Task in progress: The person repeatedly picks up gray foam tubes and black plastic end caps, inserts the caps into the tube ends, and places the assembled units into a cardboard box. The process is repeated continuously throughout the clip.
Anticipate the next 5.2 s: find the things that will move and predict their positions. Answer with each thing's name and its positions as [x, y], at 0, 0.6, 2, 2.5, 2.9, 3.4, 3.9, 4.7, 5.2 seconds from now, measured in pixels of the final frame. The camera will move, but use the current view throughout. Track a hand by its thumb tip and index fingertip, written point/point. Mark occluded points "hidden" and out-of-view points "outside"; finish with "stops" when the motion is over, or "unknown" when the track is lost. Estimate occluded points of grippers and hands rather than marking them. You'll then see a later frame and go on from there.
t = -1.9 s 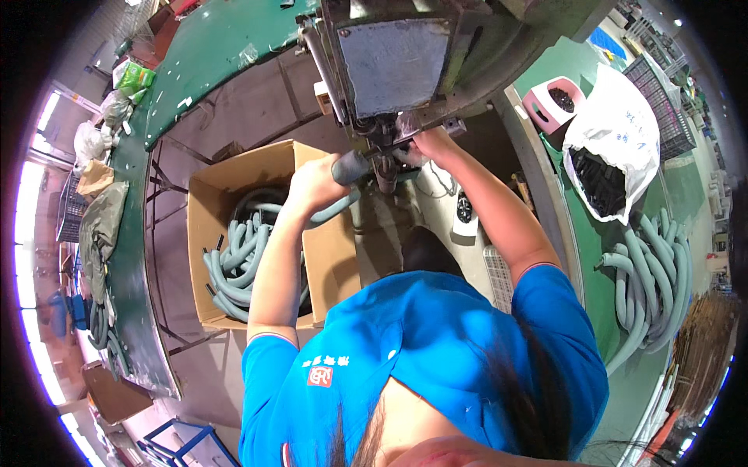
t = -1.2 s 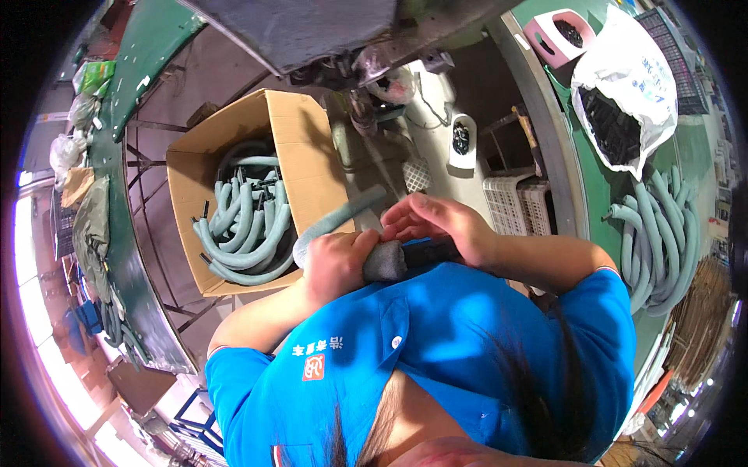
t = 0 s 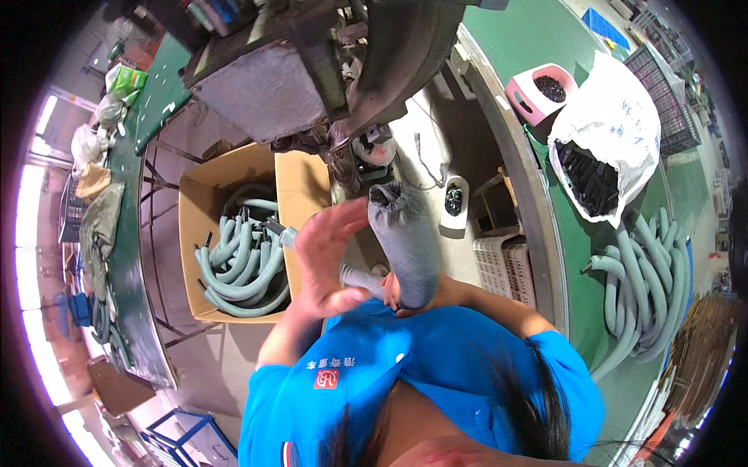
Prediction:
gray curved foam tube: [409, 280] [402, 293] [361, 273] [358, 281] [366, 285] [359, 300] [349, 313] [309, 240] [307, 252]
black plastic end cap: hidden hidden hidden hidden [526, 184] [427, 225] [407, 250] [346, 171] [348, 186]
left hand: [373, 290]/[329, 212] [420, 316]/[356, 253] [362, 255]/[346, 229] [374, 274]/[362, 236] [389, 299]/[382, 232] [385, 320]/[398, 263] [377, 340]/[401, 278] [311, 238]/[339, 214] [312, 259]/[339, 214]
right hand: [400, 321]/[390, 299] [397, 327]/[386, 305] [484, 216]/[482, 214] [571, 188]/[574, 186] [547, 170]/[532, 175] [445, 200]/[431, 212] [405, 231]/[408, 240] [349, 145]/[362, 164] [346, 127]/[354, 129]

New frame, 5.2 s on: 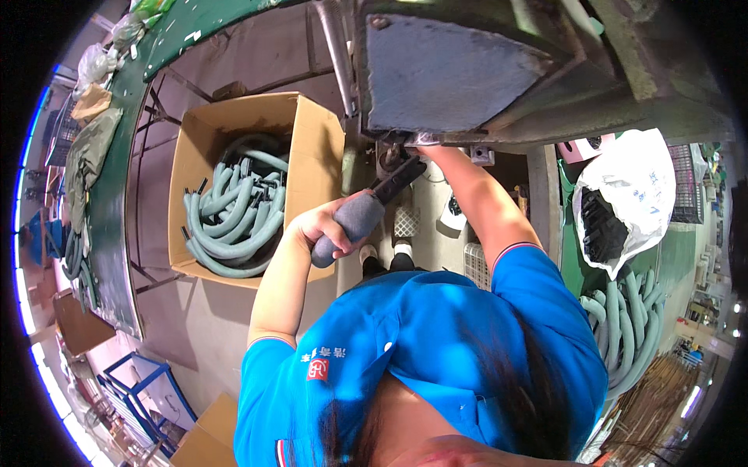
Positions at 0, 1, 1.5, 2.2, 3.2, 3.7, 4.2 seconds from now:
gray curved foam tube: [337, 237] [330, 265] [338, 275] [355, 275] [340, 212] [338, 206] [329, 227]
black plastic end cap: [400, 179] [388, 204] [401, 227] [407, 211] [404, 141] [403, 143] [419, 174]
left hand: [343, 248]/[379, 204] [336, 284]/[372, 229] [351, 303]/[381, 252] [368, 282]/[393, 236] [359, 185]/[384, 176] [358, 183]/[383, 176] [345, 225]/[380, 213]
right hand: [400, 110]/[404, 113] [396, 146]/[393, 138] [414, 195]/[407, 216] [411, 176]/[417, 203] [432, 121]/[425, 134] [463, 202]/[457, 207] [463, 198]/[448, 200]

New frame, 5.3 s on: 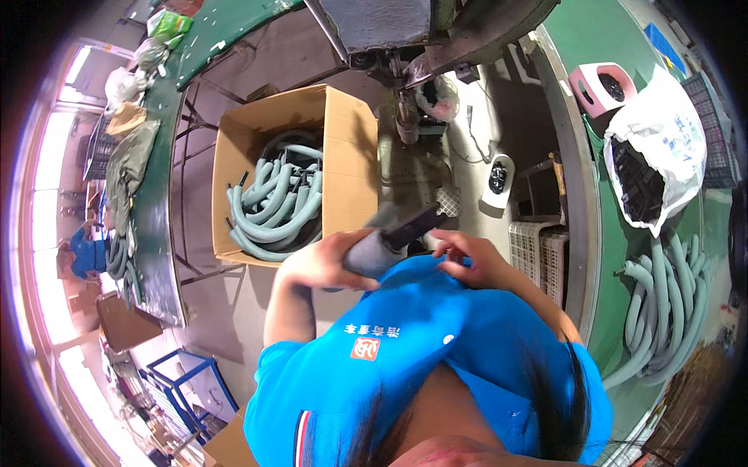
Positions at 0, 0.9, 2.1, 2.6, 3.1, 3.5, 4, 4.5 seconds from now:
gray curved foam tube: hidden [659, 312] [488, 261] [466, 258] [435, 240] [371, 237] [326, 236] [317, 228]
black plastic end cap: hidden hidden hidden hidden [591, 203] [476, 204] [434, 211] [428, 229]
left hand: [371, 290]/[378, 248] [380, 226]/[384, 209] [491, 293]/[494, 247] [467, 282]/[469, 250] [440, 261]/[438, 223] [389, 251]/[381, 221] [351, 258]/[358, 230] [345, 253]/[353, 226]
right hand: [445, 264]/[437, 238] [641, 294]/[650, 293] [622, 190]/[623, 192] [627, 185]/[632, 184] [595, 201]/[590, 198] [491, 193]/[478, 193] [463, 184]/[448, 196] [443, 205]/[438, 211]

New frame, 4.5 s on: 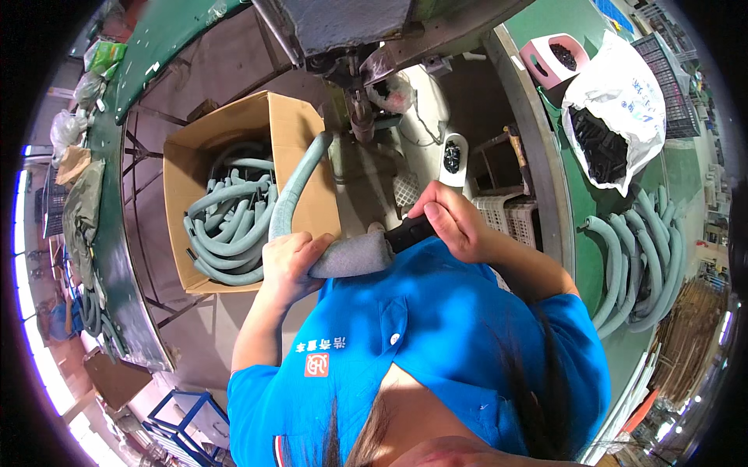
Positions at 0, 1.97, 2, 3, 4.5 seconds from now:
gray curved foam tube: [290, 248] [311, 218] [311, 218] [316, 154] [314, 145]
black plastic end cap: [411, 232] [353, 140] [353, 140] [358, 90] [370, 94]
left hand: [323, 268]/[328, 240] [325, 218]/[314, 202] [325, 218]/[314, 203] [326, 156]/[313, 136] [320, 157]/[315, 143]
right hand: [424, 206]/[418, 212] [364, 91]/[359, 93] [362, 93]/[357, 94] [369, 64]/[371, 64] [379, 76]/[385, 83]

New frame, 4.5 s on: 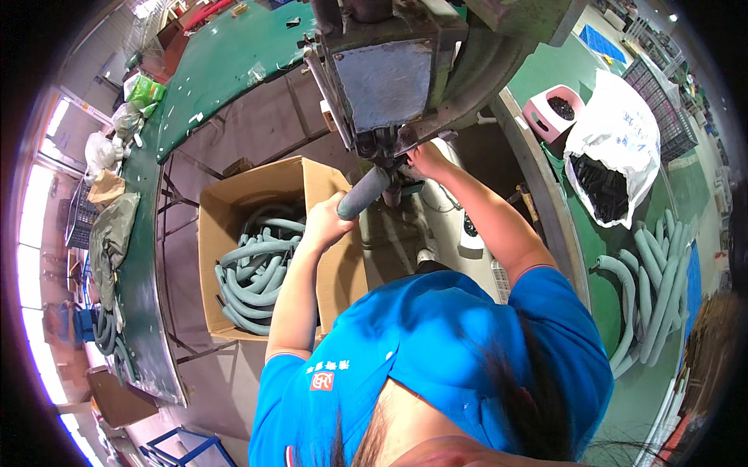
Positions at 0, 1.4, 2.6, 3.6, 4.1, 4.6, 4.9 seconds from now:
gray curved foam tube: [348, 207] [400, 289] [514, 272] [499, 299] [491, 289] [475, 281] [487, 253]
black plastic end cap: [395, 162] hidden [426, 224] [423, 220] hidden hidden hidden
left hand: [354, 217]/[350, 204] [438, 334]/[435, 311] [553, 252]/[522, 194] [512, 304]/[537, 237] [514, 280]/[505, 252] [496, 292]/[495, 239] [505, 269]/[490, 215]
right hand: [402, 146]/[407, 152] [465, 291]/[461, 310] [478, 305]/[475, 287] [467, 318]/[456, 298] [484, 315]/[468, 283] [470, 306]/[468, 280] [473, 307]/[464, 279]

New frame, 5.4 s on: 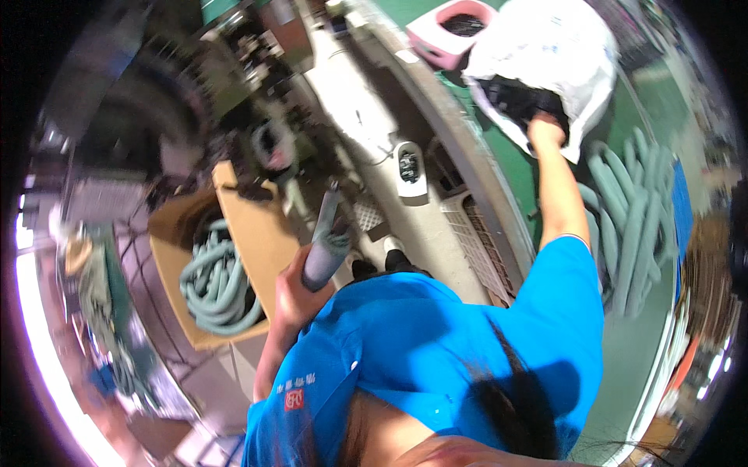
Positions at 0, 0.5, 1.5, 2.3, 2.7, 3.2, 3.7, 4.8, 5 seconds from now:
gray curved foam tube: [316, 271] [297, 290] [282, 309] [270, 312] [263, 287] [227, 244] [236, 267] [230, 279] [230, 271]
black plastic end cap: [334, 184] [313, 201] [267, 240] [255, 238] hidden hidden hidden hidden hidden
black plastic end cap: hidden [492, 107] [298, 252] [296, 274] [286, 240] [254, 188] [261, 218] [250, 227] [249, 217]
left hand: [327, 280]/[317, 246] [320, 303]/[299, 253] [302, 315]/[281, 298] [307, 326]/[290, 305] [277, 292]/[251, 257] [235, 249]/[222, 233] [242, 269]/[231, 255] [236, 285]/[225, 268] [238, 273]/[224, 260]
right hand: [536, 118]/[539, 120] [502, 121]/[500, 114] [300, 234]/[296, 243] [291, 261]/[296, 270] [288, 214]/[294, 235] [259, 140]/[270, 164] [267, 143]/[273, 138] [234, 166]/[241, 168] [239, 163]/[262, 178]

